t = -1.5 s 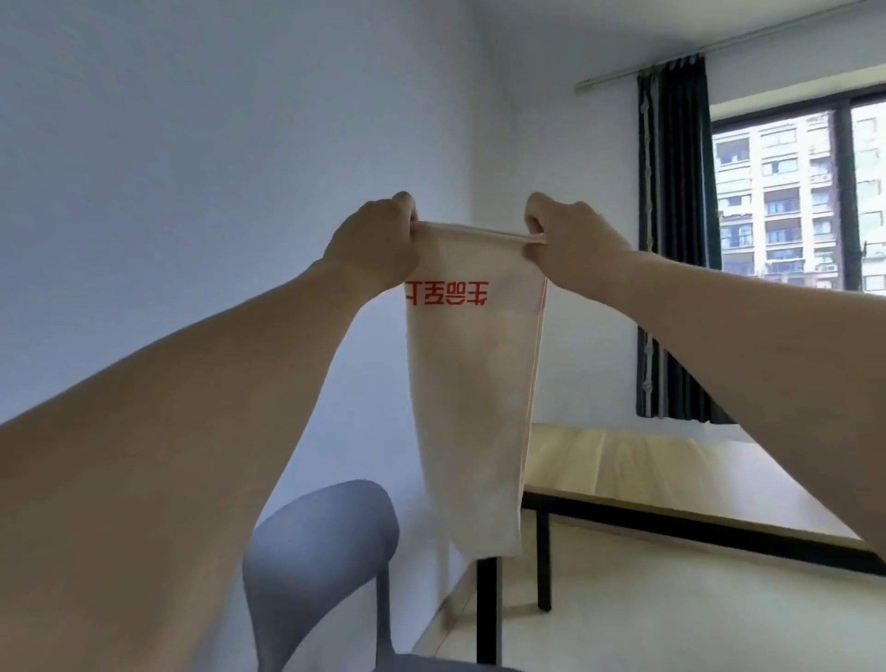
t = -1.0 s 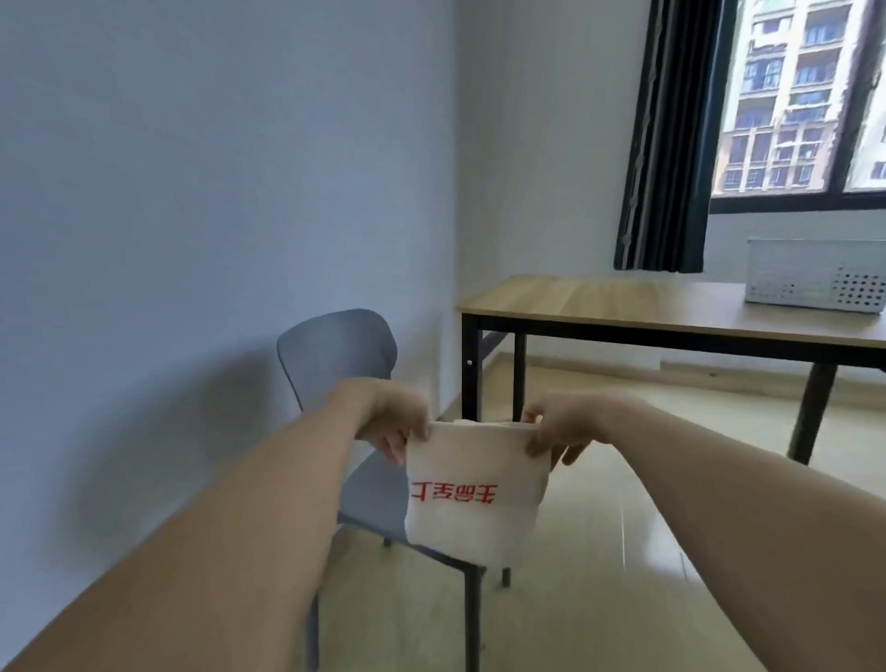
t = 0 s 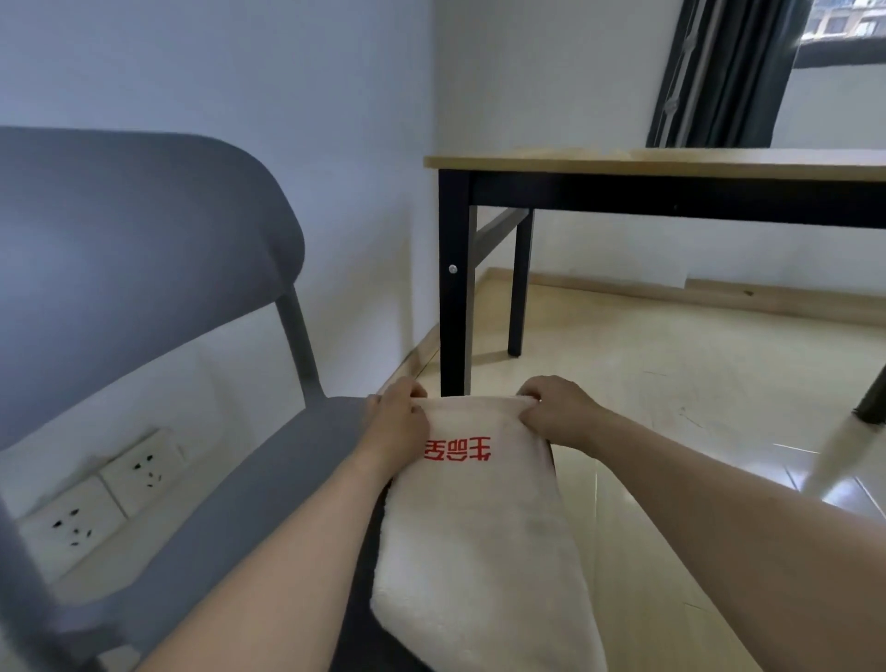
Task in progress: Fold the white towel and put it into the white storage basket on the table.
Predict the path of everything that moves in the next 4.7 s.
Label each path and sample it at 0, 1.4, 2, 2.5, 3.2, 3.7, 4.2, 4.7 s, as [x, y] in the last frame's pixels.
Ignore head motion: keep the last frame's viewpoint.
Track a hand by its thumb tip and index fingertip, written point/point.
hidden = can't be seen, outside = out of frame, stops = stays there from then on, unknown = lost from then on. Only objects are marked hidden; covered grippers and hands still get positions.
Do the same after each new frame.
white towel with red lettering: [480, 533] hidden hidden outside [406, 579] [417, 535] [424, 569] [391, 607]

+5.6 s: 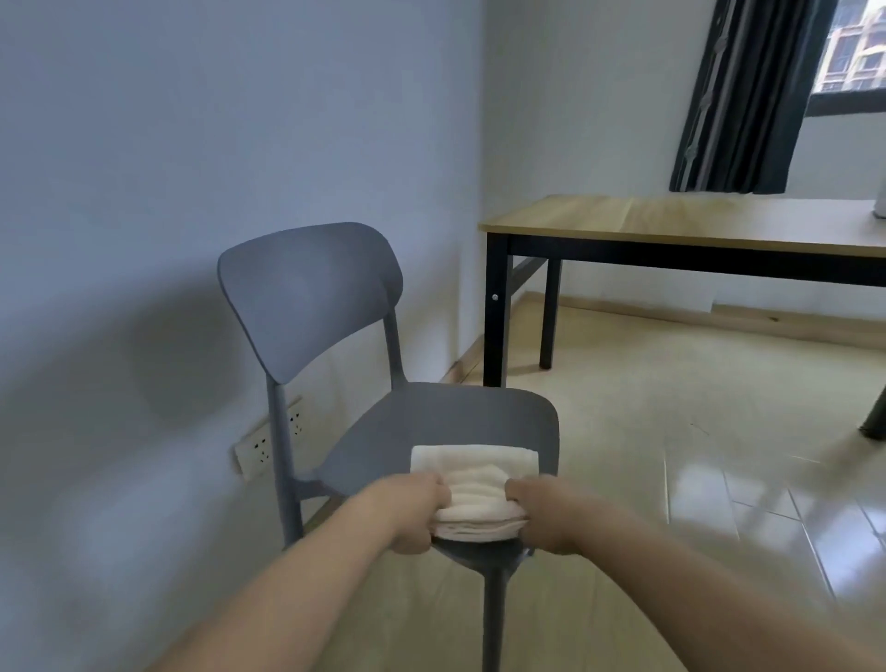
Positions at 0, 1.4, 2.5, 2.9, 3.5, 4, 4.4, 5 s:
white towel with red lettering: [475, 492] [484, 480] [589, 260] outside outside outside outside outside
left hand: [424, 514]/[436, 504] [440, 426]/[436, 455] [550, 218]/[547, 230] outside outside outside outside outside
right hand: [522, 516]/[512, 500] [548, 464]/[543, 464] [641, 233]/[632, 254] outside outside outside outside outside

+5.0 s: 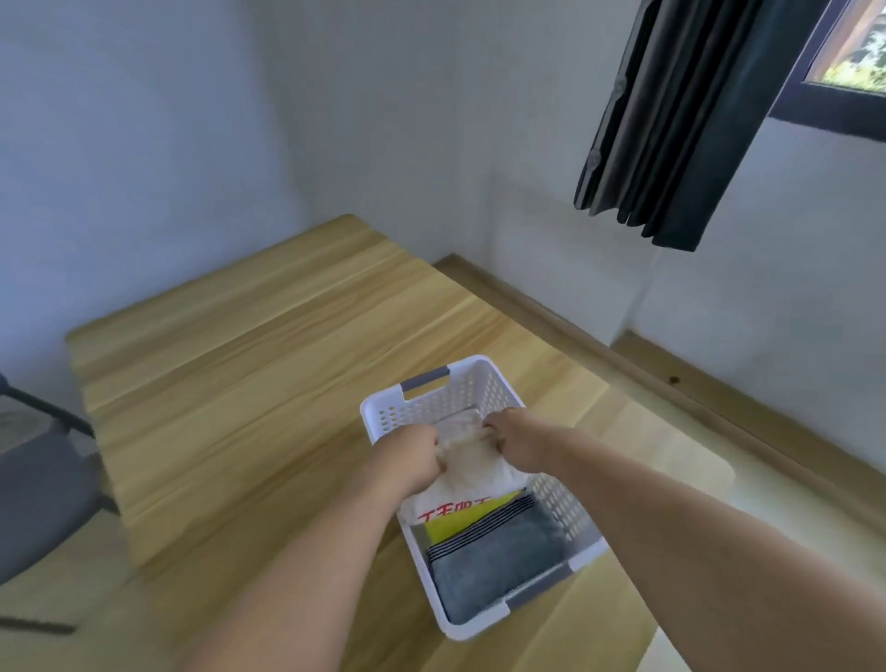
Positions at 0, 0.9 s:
white towel with red lettering: [465, 474] [465, 505]
left hand: [440, 457]/[432, 462] [424, 497]/[428, 487]
right hand: [502, 438]/[492, 432] [499, 471]/[484, 447]

